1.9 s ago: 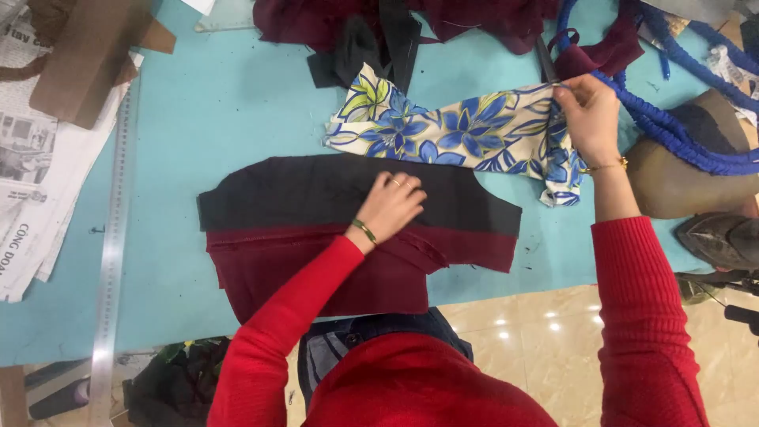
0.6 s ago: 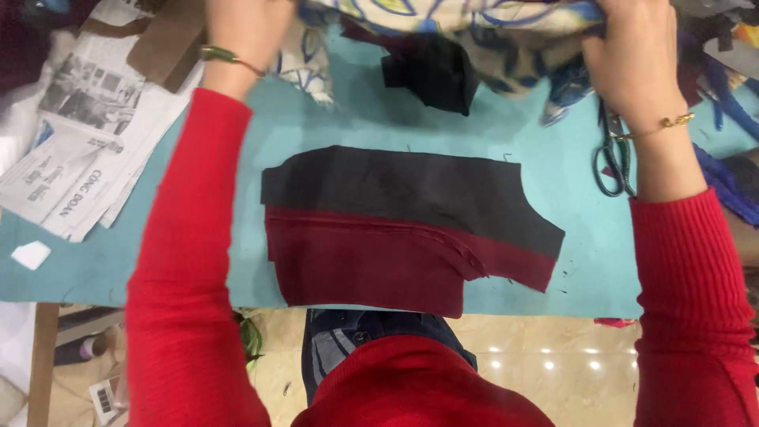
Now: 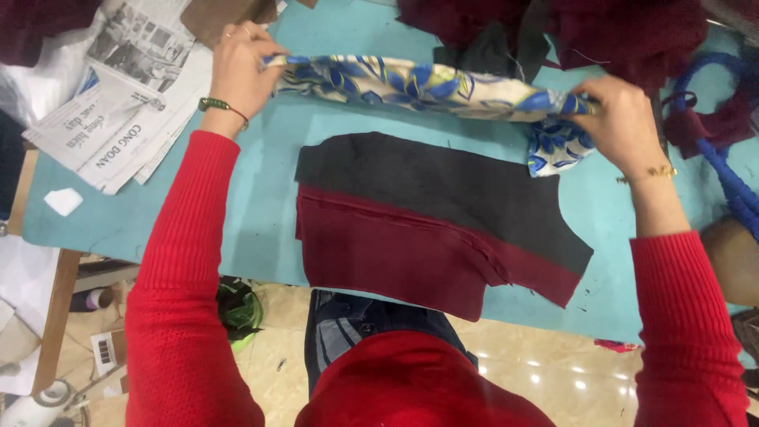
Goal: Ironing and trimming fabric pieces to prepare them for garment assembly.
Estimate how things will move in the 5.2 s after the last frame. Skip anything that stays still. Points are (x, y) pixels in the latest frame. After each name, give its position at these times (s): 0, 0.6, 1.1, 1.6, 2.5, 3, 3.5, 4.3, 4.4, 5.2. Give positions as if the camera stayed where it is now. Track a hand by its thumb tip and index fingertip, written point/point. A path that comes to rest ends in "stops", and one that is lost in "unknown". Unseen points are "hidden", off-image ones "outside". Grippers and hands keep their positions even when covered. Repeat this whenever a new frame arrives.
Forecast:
blue and green floral cloth: (429, 88) (406, 134) (408, 137) (398, 168) (407, 156) stops
steam iron with blue hose: outside outside outside outside outside outside outside (334, 107) (328, 100) (314, 81)
left hand: (280, 57)/(286, 53) (258, 144)/(267, 141) (251, 151)/(259, 144) (256, 183)/(268, 172) (477, 229)/(485, 185) (468, 234)/(466, 191) (425, 210)/(399, 175) (387, 216)/(368, 191) (386, 218)/(370, 194) (371, 205)/(358, 191)
right hand: (562, 111)/(574, 102) (568, 187)/(557, 179) (581, 200)/(573, 185) (541, 254)/(533, 242) unknown

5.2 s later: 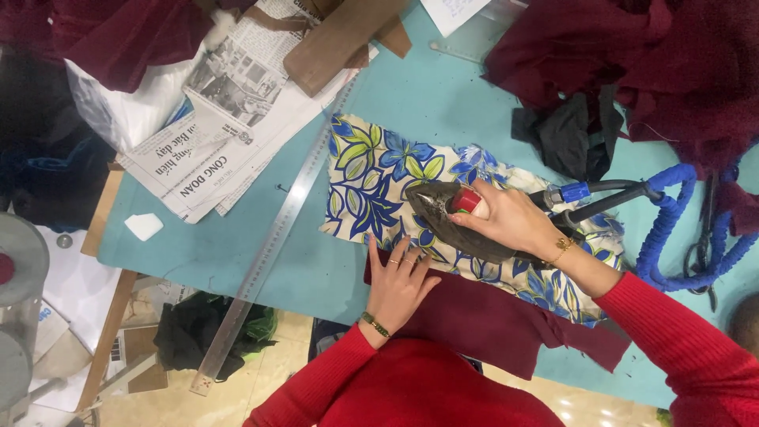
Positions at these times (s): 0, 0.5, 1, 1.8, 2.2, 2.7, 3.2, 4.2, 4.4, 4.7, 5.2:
steam iron with blue hose: (480, 221) (481, 224) (484, 227) (480, 228) (474, 236) (420, 235) (427, 230) (438, 237) (439, 238) (475, 247) (500, 240)
left hand: (443, 275)/(429, 258) (458, 298)/(454, 275) (455, 304)/(458, 281) (447, 307)/(454, 282) (446, 313)/(454, 284) (441, 317)/(452, 293) (454, 322)/(458, 308) (446, 337)/(456, 315) (445, 339)/(456, 315) (445, 339)/(455, 315) (410, 269)/(411, 263)
right hand: (456, 220)/(473, 203) (454, 221)/(470, 205) (453, 224)/(468, 204) (452, 216)/(472, 206) (453, 199)/(472, 190) (394, 227)/(411, 206) (394, 227)/(413, 208) (395, 218)/(416, 201) (398, 201)/(422, 189) (439, 198)/(463, 184) (462, 198)/(480, 187)

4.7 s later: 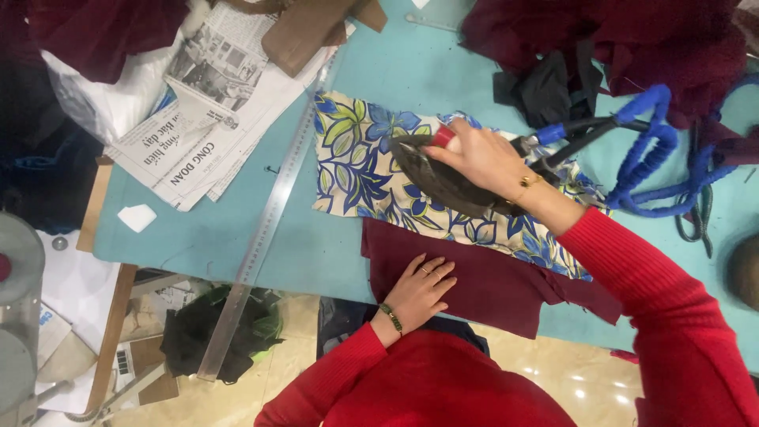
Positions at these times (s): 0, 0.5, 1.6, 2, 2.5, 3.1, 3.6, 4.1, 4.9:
steam iron with blue hose: (460, 176) (476, 174) (481, 176) (478, 177) (479, 174) (425, 194) (422, 195) (482, 192) (573, 228)
left hand: (447, 304)/(455, 280) (406, 237)/(406, 231) (403, 122)/(395, 125) (384, 138)/(380, 140) (344, 203)/(344, 203) (331, 215)/(332, 213) (405, 250)/(407, 246) (466, 298)/(469, 289) (518, 291)/(522, 289)
right hand: (426, 156)/(449, 142) (449, 155)/(466, 144) (445, 160)/(468, 147) (444, 159)/(464, 146) (448, 147)/(469, 142) (386, 194)/(400, 175) (383, 195)/(402, 174) (443, 179)/(459, 163) (540, 224)/(558, 210)

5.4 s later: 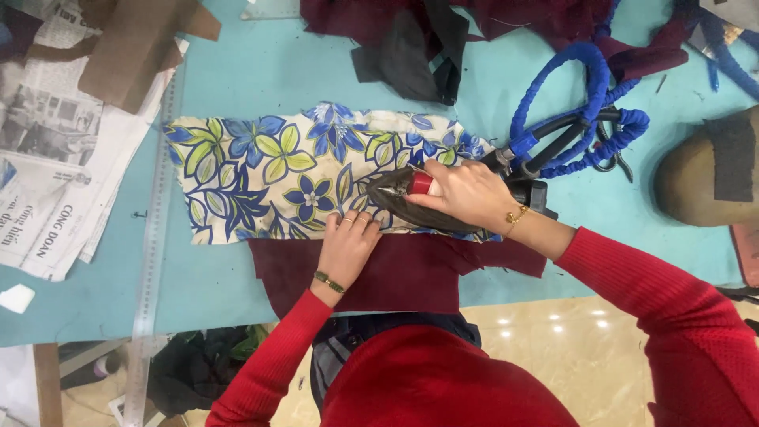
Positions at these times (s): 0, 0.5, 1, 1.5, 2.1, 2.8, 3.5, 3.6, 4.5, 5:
blue and green floral cloth: (332, 176) (336, 171) (346, 164) (340, 170) stops
steam iron with blue hose: (451, 199) (484, 202) (489, 203) (484, 202) (471, 195) (424, 190) stops
left hand: (381, 231)/(377, 224) (380, 225)/(376, 223) (416, 173)/(411, 179) (409, 261)/(404, 234) (408, 262)/(404, 240) (405, 261)/(402, 240) (316, 198)/(320, 190) (314, 196)/(317, 194) (298, 198)/(308, 186) (313, 217)/(315, 200)
right hand: (412, 200)/(434, 180) (451, 195)/(469, 177) (448, 198)/(468, 180) (450, 198)/(471, 182) (438, 215)/(450, 188) (399, 217)/(408, 188) (399, 219)/(404, 191) (399, 221)/(405, 191) (392, 218)/(404, 186) (387, 203)/(404, 175)

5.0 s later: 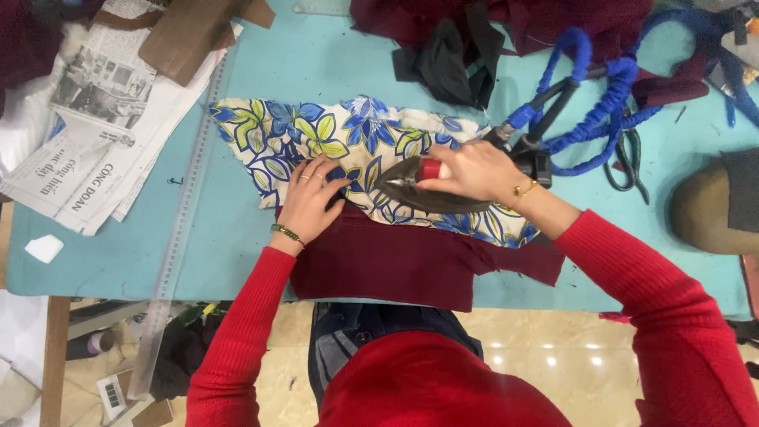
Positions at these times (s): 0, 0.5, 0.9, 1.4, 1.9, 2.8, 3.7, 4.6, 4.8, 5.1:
blue and green floral cloth: (368, 160) (375, 151) (376, 133) (290, 103) (240, 112) stops
steam iron with blue hose: (455, 184) (536, 241) (563, 292) (605, 300) (724, 321) (667, 265) outside outside (757, 282) (757, 282)
maroon and black garment panel: (403, 244) (403, 244) (403, 244) (403, 244) (403, 244) (403, 244) (403, 244) (403, 244) (403, 244) (407, 218)
left hand: (342, 200)/(346, 183) (383, 162)/(378, 160) (371, 99)/(370, 105) (209, 68)/(209, 66) (456, 230)/(455, 195) (477, 254)/(474, 216) (480, 256)/(484, 217) (353, 163)/(340, 139) (327, 164)/(316, 140) (314, 164)/(305, 139)
right hand: (420, 188)/(438, 165) (505, 259)/(522, 235) (537, 307)/(549, 287) (571, 300)/(583, 289) (699, 290)/(729, 298) (612, 270)/(652, 263) outside outside (725, 251)/outside (529, 182)/(550, 165)

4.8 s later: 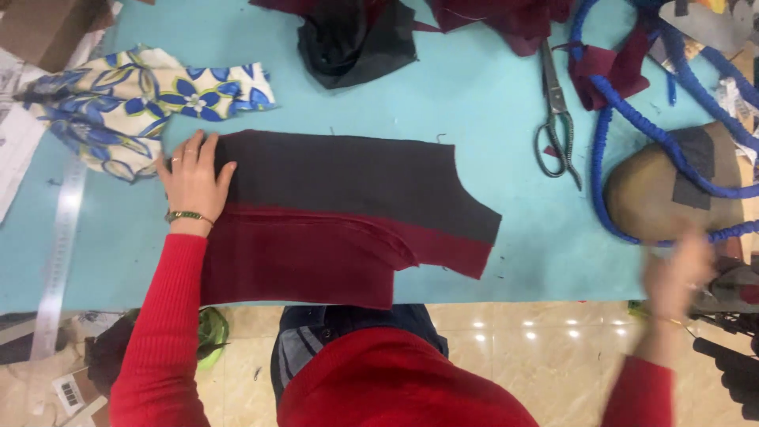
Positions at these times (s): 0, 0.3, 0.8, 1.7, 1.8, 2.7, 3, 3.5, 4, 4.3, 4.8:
maroon and black garment panel: (326, 217) (319, 218) (315, 208) (320, 175) stops
left hand: (231, 163)/(214, 137) (225, 161)/(209, 135) (200, 149)/(191, 134) (202, 231)/(201, 238) (202, 240)/(204, 244) (288, 263)/(299, 239) (213, 245)/(232, 233) (305, 198)/(311, 179) (285, 216)/(287, 211) (275, 208)/(267, 185) (266, 227)/(265, 222)
right hand: (651, 242)/(688, 223) (450, 176)/(473, 157) (460, 179)/(470, 178) (464, 227)/(448, 228) (462, 234)/(448, 233) (359, 253)/(361, 211) (419, 264)/(401, 241) (392, 143)/(392, 135) (386, 197)/(397, 192) (383, 205)/(391, 190) (376, 237)/(385, 226)

